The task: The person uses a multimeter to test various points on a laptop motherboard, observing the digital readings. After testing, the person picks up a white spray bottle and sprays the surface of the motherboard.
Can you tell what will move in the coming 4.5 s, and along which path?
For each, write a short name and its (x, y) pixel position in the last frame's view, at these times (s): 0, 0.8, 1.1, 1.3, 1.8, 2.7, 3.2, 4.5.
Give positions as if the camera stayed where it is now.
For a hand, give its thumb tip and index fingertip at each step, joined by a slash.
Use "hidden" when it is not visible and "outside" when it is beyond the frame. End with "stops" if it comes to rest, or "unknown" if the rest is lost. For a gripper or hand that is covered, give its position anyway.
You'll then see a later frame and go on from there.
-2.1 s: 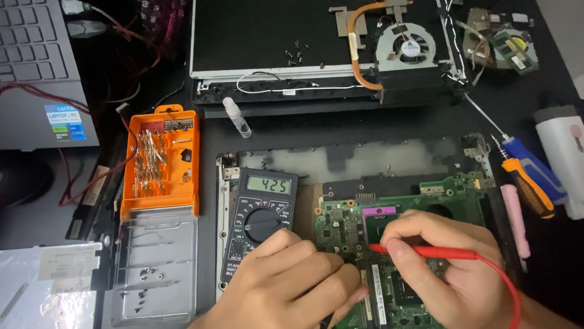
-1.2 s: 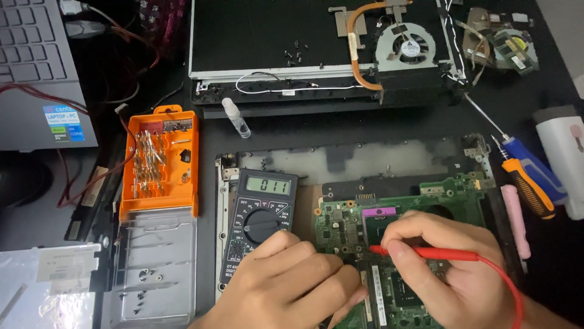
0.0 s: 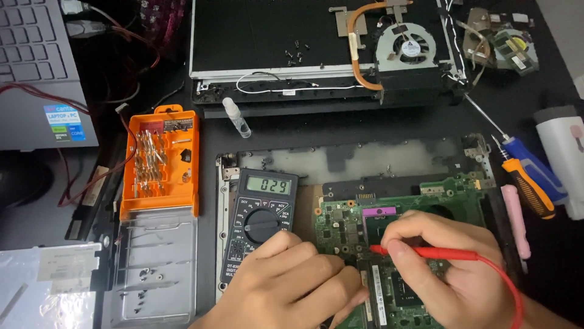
red multimeter probe: (425, 252) (425, 252) (425, 253) (425, 253) (425, 252) (425, 253) (426, 252) (422, 237)
black multimeter probe: (328, 320) (328, 320) (328, 320) (328, 321) (328, 319) (328, 319) (329, 320) (345, 234)
left hand: (364, 277)/(351, 279) (365, 280)/(352, 277) (365, 280)/(352, 277) (366, 281)/(352, 277) (364, 275)/(351, 276) (365, 278)/(350, 276) (366, 277)/(348, 278) (356, 262)/(353, 249)
right hand: (396, 242)/(391, 254) (395, 241)/(391, 255) (396, 241)/(391, 255) (395, 242)/(390, 256) (394, 239)/(390, 253) (395, 242)/(390, 256) (395, 240)/(391, 256) (394, 221)/(384, 227)

